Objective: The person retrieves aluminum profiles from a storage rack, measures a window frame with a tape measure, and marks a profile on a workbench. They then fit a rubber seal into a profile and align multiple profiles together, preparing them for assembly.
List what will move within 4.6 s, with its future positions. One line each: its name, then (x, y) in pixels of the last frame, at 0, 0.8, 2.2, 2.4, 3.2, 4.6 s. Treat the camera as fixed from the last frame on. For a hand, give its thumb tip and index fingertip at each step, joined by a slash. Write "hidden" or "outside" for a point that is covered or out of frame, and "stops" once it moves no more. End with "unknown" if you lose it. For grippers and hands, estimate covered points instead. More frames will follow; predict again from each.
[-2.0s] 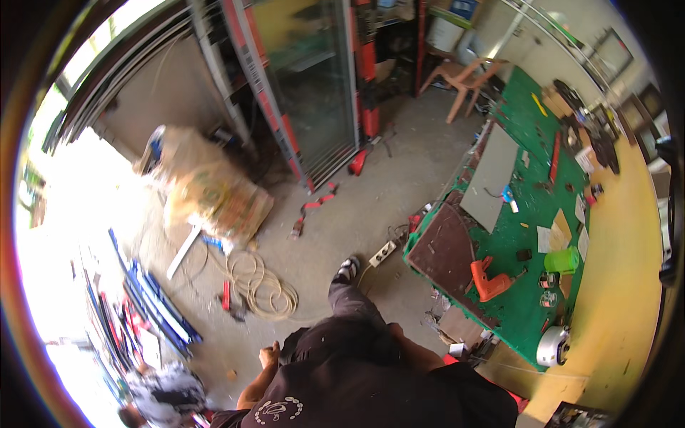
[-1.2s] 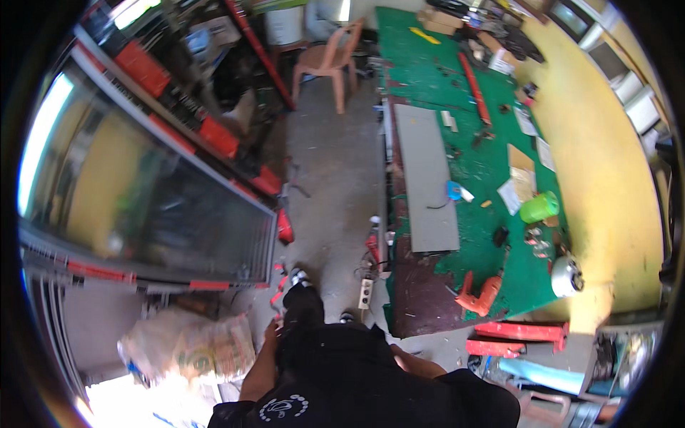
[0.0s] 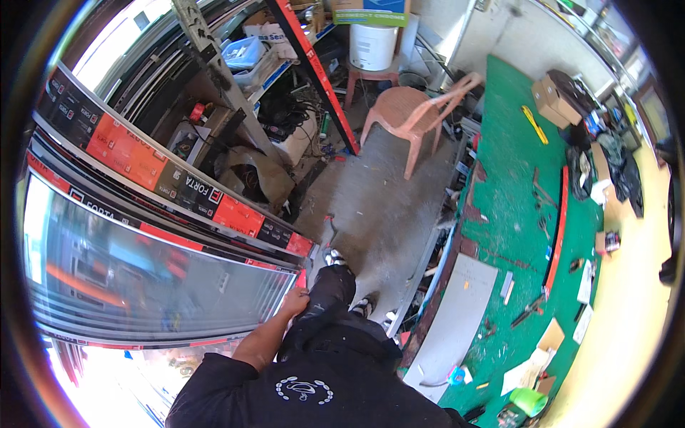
left hand: (307, 297)/(306, 292) (298, 226)/(297, 224) (298, 166)/(295, 171) (282, 148)/(277, 159) (298, 153)/(284, 157) (395, 261)/(388, 266)
right hand: (396, 326)/(398, 329) (387, 201)/(392, 198) (272, 147)/(280, 134) (275, 143)/(283, 137) (283, 142)/(285, 130) (331, 197)/(331, 196)

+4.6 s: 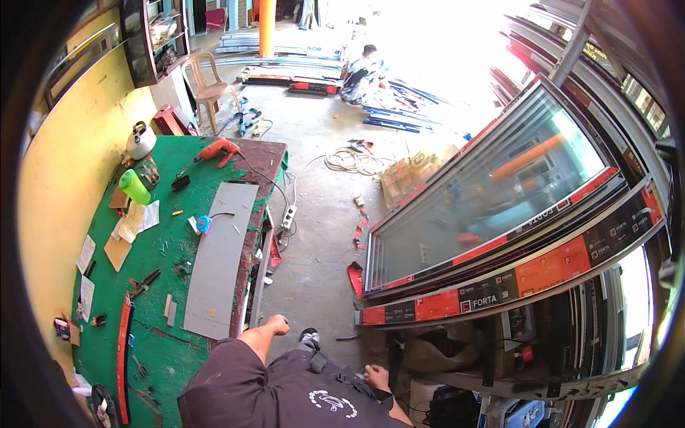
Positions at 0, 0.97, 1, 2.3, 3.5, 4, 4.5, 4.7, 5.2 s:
left hand: (284, 329)/(288, 323) (295, 350)/(292, 342) (298, 348)/(296, 340) (286, 341)/(289, 337) (375, 369)/(378, 368) (394, 376)/(399, 371) (436, 391)/(439, 387) (435, 390)/(438, 387) (441, 394)/(439, 394)
right hand: (365, 366)/(366, 367) (363, 374)/(364, 378) (362, 376)/(363, 380) (359, 381)/(360, 387) (423, 390)/(434, 396) (414, 411)/(422, 416) (448, 385)/(440, 397) (448, 387)/(444, 397) (451, 392)/(447, 398)

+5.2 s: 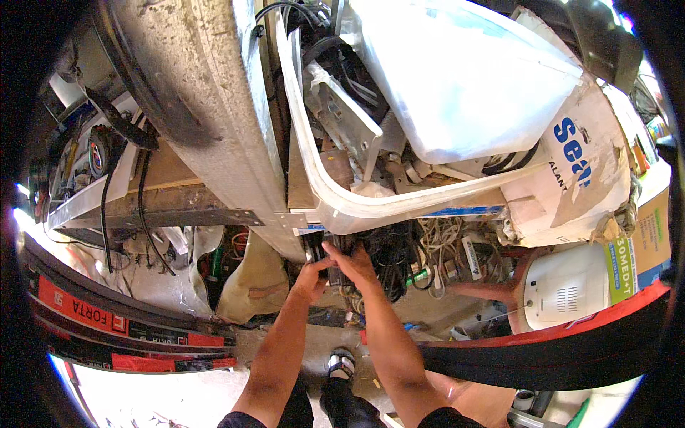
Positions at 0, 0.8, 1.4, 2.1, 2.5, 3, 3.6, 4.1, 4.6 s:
bundle of short black aluminum profiles: (331, 253) (344, 287) outside hidden hidden hidden hidden hidden hidden
left hand: (331, 258)/(334, 254) (359, 337)/(353, 325) outside unknown
right hand: (324, 247)/(345, 236) (351, 325)/(350, 317) outside unknown

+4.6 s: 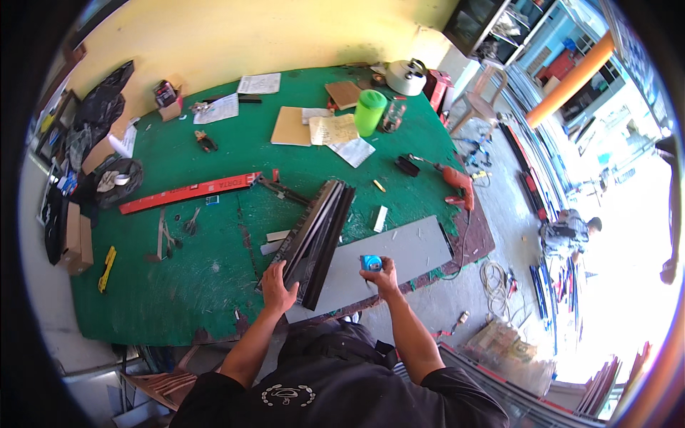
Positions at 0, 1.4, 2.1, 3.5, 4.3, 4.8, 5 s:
blue tape measure: (371, 263) (527, 329) (565, 265) (555, 126) (529, 66) (509, 37) (495, 24)
left hand: (295, 282)/(283, 261) (538, 133)/(533, 125) (559, 159)/(557, 158) (545, 116)/(544, 116) (509, 41)/(508, 39) (498, 6)/(498, 5) outside
right hand: (361, 270)/(377, 259) (509, 336)/(515, 325) (552, 270)/(556, 265) (549, 131)/(548, 127) (523, 69)/(521, 66) (504, 36)/(501, 35) (490, 23)/(487, 22)

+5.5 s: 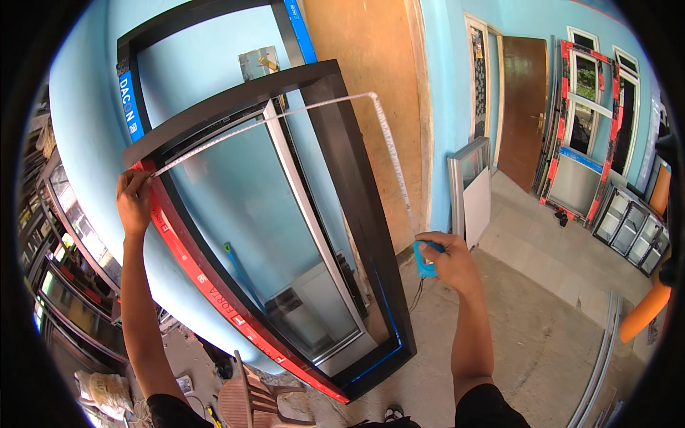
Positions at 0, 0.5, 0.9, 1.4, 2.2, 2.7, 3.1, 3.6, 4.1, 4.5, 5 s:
blue tape measure: (427, 258) (422, 262) (423, 263) (418, 244) (418, 245) (422, 246) (424, 246) stops
left hand: (147, 179)/(147, 173) (144, 176)/(145, 170) (144, 174)/(145, 169) (142, 165)/(143, 160) (140, 163)/(140, 158) stops
right hand: (421, 245)/(418, 239) (421, 252)/(418, 244) (422, 253)/(419, 245) (417, 233)/(414, 226) (418, 233)/(415, 226) (421, 236)/(417, 227) (423, 235)/(420, 227) stops

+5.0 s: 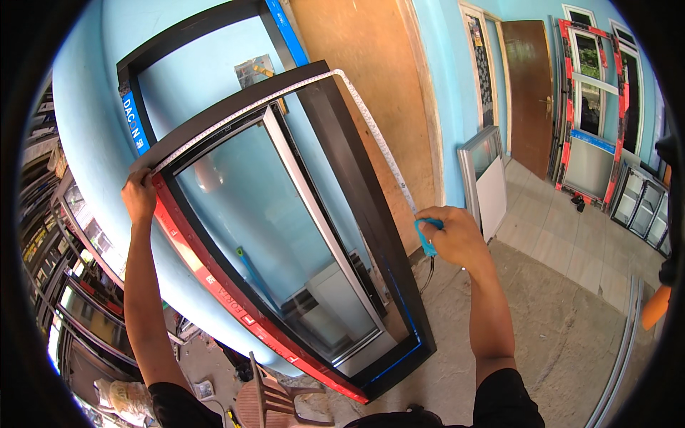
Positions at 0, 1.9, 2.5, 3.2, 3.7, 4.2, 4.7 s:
blue tape measure: (428, 235) outside (196, 424) (162, 394) (147, 367) (131, 328) (133, 314)
right hand: (427, 225)/(424, 216) outside outside (161, 393)/(161, 391) (147, 366)/(146, 364) (131, 327)/(130, 325) (133, 313)/(134, 311)

